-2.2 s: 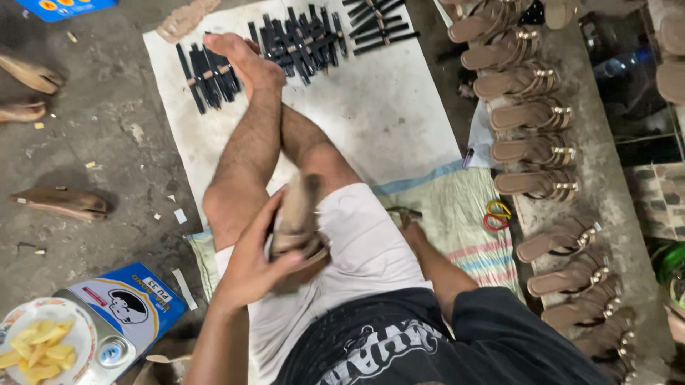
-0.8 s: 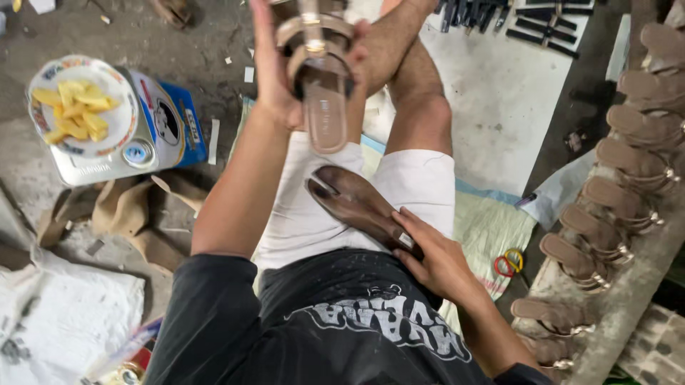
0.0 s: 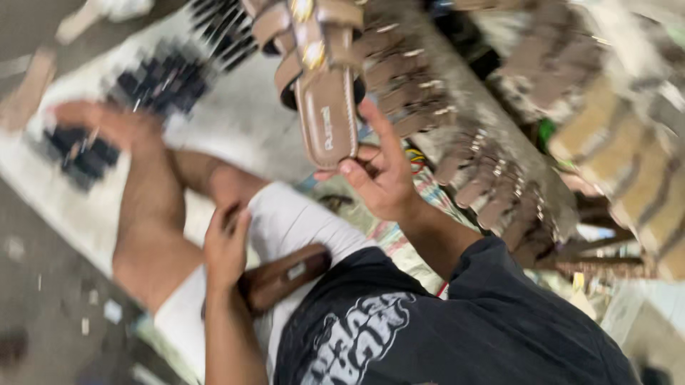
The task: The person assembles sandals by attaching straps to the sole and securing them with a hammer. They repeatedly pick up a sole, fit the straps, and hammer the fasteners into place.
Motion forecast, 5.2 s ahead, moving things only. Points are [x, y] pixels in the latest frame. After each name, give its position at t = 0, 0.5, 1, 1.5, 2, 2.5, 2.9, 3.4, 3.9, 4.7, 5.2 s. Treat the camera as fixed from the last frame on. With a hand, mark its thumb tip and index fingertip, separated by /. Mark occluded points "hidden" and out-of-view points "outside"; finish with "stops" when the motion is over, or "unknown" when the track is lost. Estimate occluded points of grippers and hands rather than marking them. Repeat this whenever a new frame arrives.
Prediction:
dark brown wooden shoe last: [280, 278] [280, 278] [280, 278] [293, 255] [290, 256] [290, 261] [244, 258] [234, 217] [291, 256] [249, 269] [230, 249]
tan sandal sole: hidden hidden hidden hidden hidden [194, 184] [95, 283] [188, 212] [237, 199] [209, 223] [204, 218]
left hand: [247, 215]/[240, 204] [246, 209]/[238, 202] [250, 210]/[242, 201] [293, 260]/[280, 239] [271, 250]/[266, 229] [221, 193]/[204, 167] [79, 288]/[108, 254] [194, 233]/[231, 206] [242, 248]/[297, 223] [224, 252]/[209, 245] [216, 243]/[201, 241]

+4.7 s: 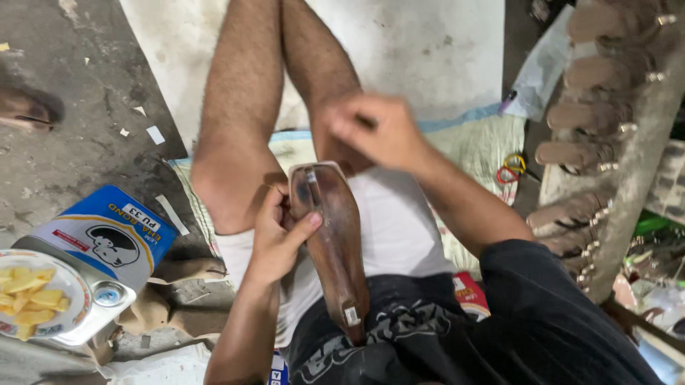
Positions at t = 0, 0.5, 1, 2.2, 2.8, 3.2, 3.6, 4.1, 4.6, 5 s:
dark brown wooden shoe last: [333, 248] [323, 213] [338, 240] [343, 274] [357, 256] [370, 300] [363, 287] [353, 281] [354, 267] [374, 308]
tan sandal sole: [316, 169] [309, 151] [319, 165] [321, 201] [342, 200] [355, 199] [369, 198] [364, 208] [358, 220] [353, 231]
tan three-band strap upper with pearl studs: hidden hidden outside [439, 181] [387, 292] [397, 304] [376, 278] [360, 269] [359, 259] [378, 291]
left hand: [318, 215]/[304, 194] [313, 198]/[295, 179] [325, 213]/[309, 196] [323, 253]/[317, 220] [354, 230]/[351, 189] [340, 255]/[350, 211] [345, 241]/[347, 203] [328, 236]/[331, 200] [326, 225]/[330, 192] [341, 280]/[346, 236]

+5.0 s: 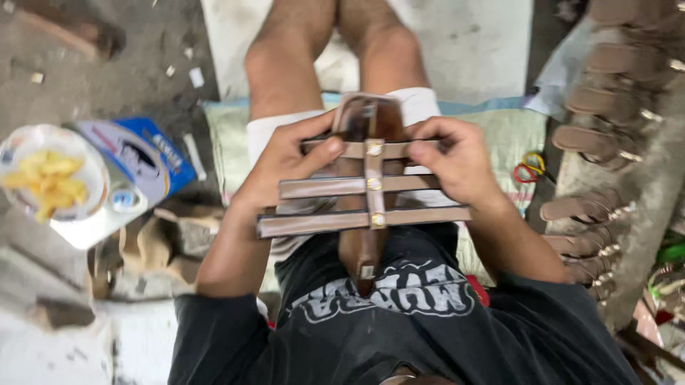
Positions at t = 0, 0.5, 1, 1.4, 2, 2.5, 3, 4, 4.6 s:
dark brown wooden shoe last: [367, 192] [370, 192] [384, 202] [401, 197] [378, 198] [364, 199] [355, 211] [358, 188] [359, 177]
tan sandal sole: [359, 102] [370, 103] [385, 117] [411, 104] [383, 110] [360, 117] [346, 150] [352, 108] [355, 95]
tan three-band strap upper with pearl studs: [374, 184] [375, 194] [397, 212] [410, 205] [387, 204] [367, 211] [343, 238] [356, 201] [365, 183]
left hand: [340, 147]/[351, 114] [341, 152]/[357, 115] [345, 160]/[348, 156] [348, 144]/[360, 150] [341, 146]/[350, 143] [356, 180]/[361, 152] [337, 214]/[355, 170] [337, 163]/[330, 130] [340, 241]/[342, 169]
right hand: [412, 148]/[415, 145] [411, 166]/[422, 161] [431, 172]/[447, 170] [444, 166]/[457, 160] [416, 167]/[436, 164] [404, 177]/[420, 170] [415, 185]/[413, 179] [405, 163]/[390, 157] [459, 208]/[447, 194]

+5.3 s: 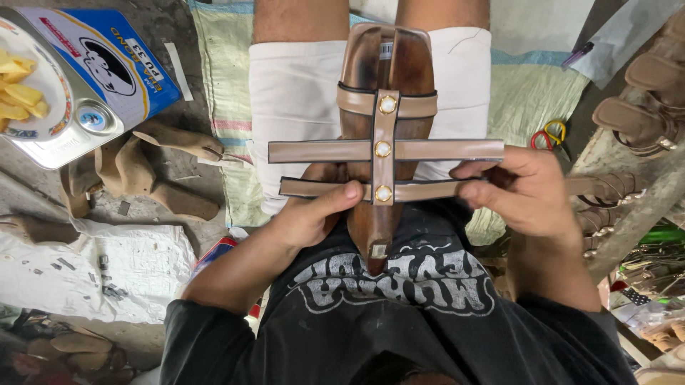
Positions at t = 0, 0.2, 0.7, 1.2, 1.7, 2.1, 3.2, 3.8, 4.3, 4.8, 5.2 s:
dark brown wooden shoe last: [383, 144] [367, 144] [326, 158] [319, 165] [328, 226] [445, 187] [487, 235] [419, 157] [367, 149] [385, 182] [430, 187]
tan sandal sole: [401, 32] [368, 34] [372, 153] [366, 160] [331, 184] [434, 139] [485, 192] [456, 44] [416, 88] [446, 134] [415, 161]
tan three-band strap upper with pearl studs: [382, 149] [352, 150] [295, 166] [287, 179] [312, 267] [483, 191] [527, 237] [426, 163] [341, 148] [353, 200] [468, 175]
left hand: [355, 190]/[376, 160] [323, 188]/[356, 162] [328, 176]/[343, 152] [328, 159]/[343, 138] [340, 220]/[364, 194] [416, 231]/[412, 168] [415, 235]/[404, 199] [404, 194]/[408, 116] [323, 129]/[363, 112] [335, 181]/[379, 138] [393, 163]/[403, 154]
right hand: [469, 191]/[462, 171] [433, 196]/[431, 178] [404, 207]/[399, 193] [400, 214]/[398, 199] [387, 240]/[337, 167] [512, 96]/[473, 95] [630, 164]/[572, 147] [555, 126]/[519, 119] [445, 184]/[449, 166] [411, 190]/[385, 89] [515, 93]/[463, 78]

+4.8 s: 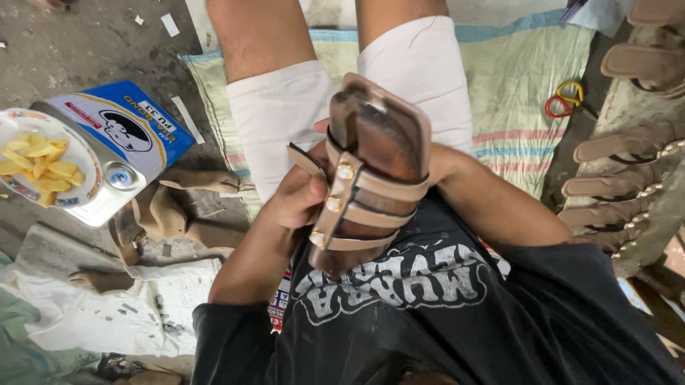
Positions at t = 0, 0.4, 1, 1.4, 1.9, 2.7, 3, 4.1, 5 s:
dark brown wooden shoe last: [364, 180] [412, 173] [425, 176] [433, 191] [338, 58] [335, 45] [344, 35] [349, 32] [352, 36]
tan sandal sole: [412, 120] [388, 152] [408, 141] [419, 144] [404, 64] [341, 42] [347, 28] [348, 27] [355, 30]
tan three-band strap upper with pearl studs: [336, 203] [443, 154] [457, 151] [462, 171] [378, 34] [363, 14] [368, 2] [368, 1] [374, 3]
cobbler's hammer with wooden handle: hidden hidden hidden hidden [469, 74] [499, 2] [445, 105] [446, 84] [508, 17]
left hand: [311, 188]/[356, 139] [356, 160]/[372, 149] [367, 157]/[357, 160] [395, 169]/[392, 161] [386, 107]/[372, 33] [269, 32]/[252, 25] [273, 9]/[267, 6] [281, 16]/[276, 4] [281, 14]/[276, 7]
right hand: [384, 183]/[344, 91] [454, 65]/[415, 62] [475, 60]/[445, 71] [521, 68]/[457, 71] outside/[479, 10] [491, 28]/outside [431, 120]/[434, 104] [384, 104]/[382, 88] [466, 67]/[498, 2]

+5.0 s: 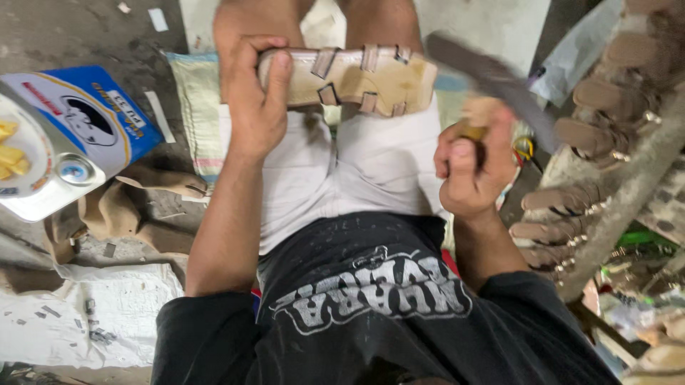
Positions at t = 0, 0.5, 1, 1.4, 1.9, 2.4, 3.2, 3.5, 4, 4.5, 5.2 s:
dark brown wooden shoe last: [345, 81] [340, 84] [342, 74] [341, 77] [340, 86] [264, 123] [264, 123] [264, 123] [264, 123] [313, 98] [326, 101]
tan sandal sole: [349, 79] [344, 80] [346, 70] [344, 74] [335, 76] [273, 148] [273, 148] [273, 148] [273, 148] [325, 113] [334, 116]
tan three-band strap upper with pearl studs: [369, 59] [366, 63] [369, 52] [364, 53] [309, 60] [271, 130] [271, 130] [271, 130] [271, 130] [344, 101] [351, 100]
cobbler's hammer with wooden handle: [482, 105] [441, 89] [486, 148] [475, 160] [420, 77] [447, 58] [495, 24] [413, 44] [382, 116] [424, 116] [367, 153]
white filler strip: [159, 117] [159, 117] [159, 117] [159, 117] [159, 117] [157, 113] [153, 107] [115, 63] [305, 112] [348, 120] [350, 116]
left hand: [283, 54]/[278, 45] [279, 48]/[276, 41] [279, 36]/[277, 30] [280, 43]/[272, 37] [282, 44]/[279, 34] unknown
right hand: [442, 133]/[475, 87] [445, 125]/[464, 80] [447, 171]/[472, 136] [438, 168]/[436, 144] [429, 117]/[458, 71] [434, 83]/[442, 60] [469, 57]/[481, 37] [384, 81]/[407, 65] [348, 153]/[369, 133] [395, 147]/[411, 129] [371, 171]/[377, 153]

